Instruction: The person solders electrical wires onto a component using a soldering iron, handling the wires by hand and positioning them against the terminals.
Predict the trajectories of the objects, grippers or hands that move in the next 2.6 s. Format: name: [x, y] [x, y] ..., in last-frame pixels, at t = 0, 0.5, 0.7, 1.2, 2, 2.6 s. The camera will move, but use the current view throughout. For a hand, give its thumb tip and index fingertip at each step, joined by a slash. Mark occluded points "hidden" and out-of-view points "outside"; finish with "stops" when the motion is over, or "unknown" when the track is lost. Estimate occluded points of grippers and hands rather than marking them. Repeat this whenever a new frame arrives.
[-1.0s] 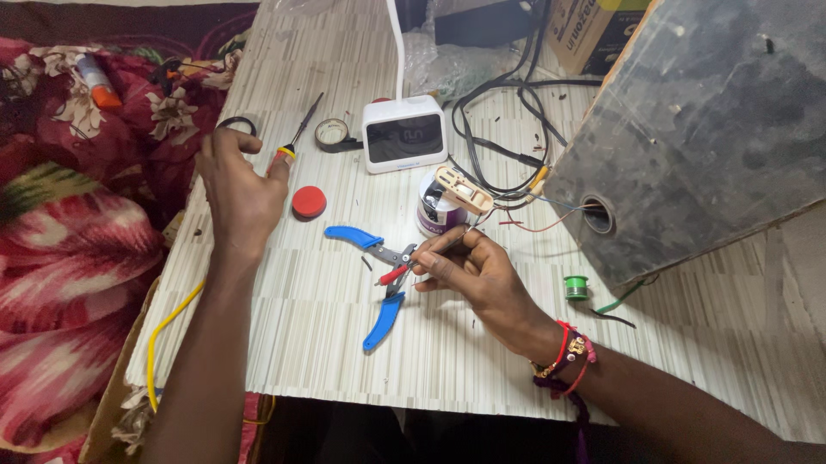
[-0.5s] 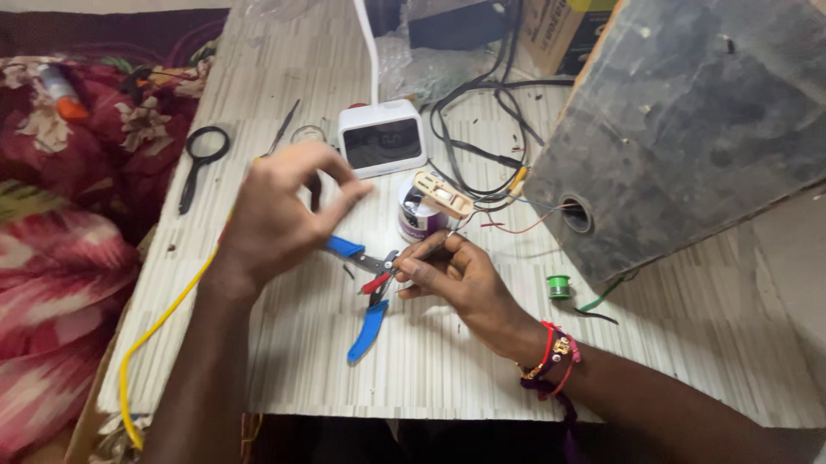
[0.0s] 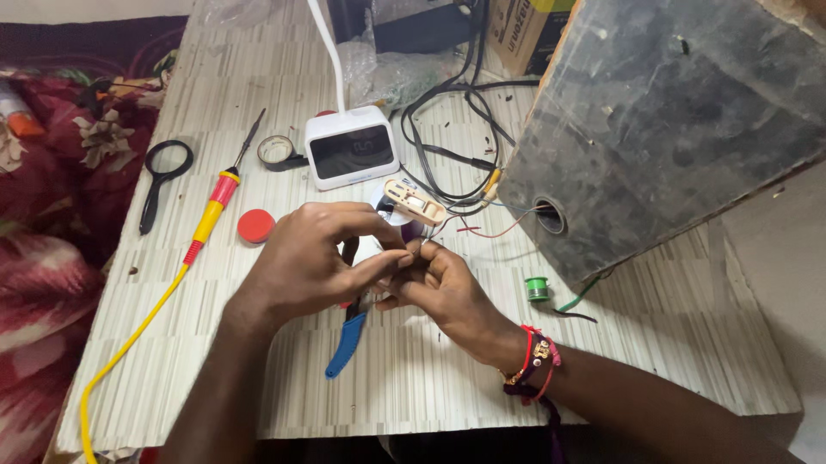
right hand: [395, 280]/[382, 262] [395, 280]/[382, 258] [389, 295]/[380, 272] [411, 348]/[402, 333] [465, 210]/[412, 190] [463, 218]/[399, 190]

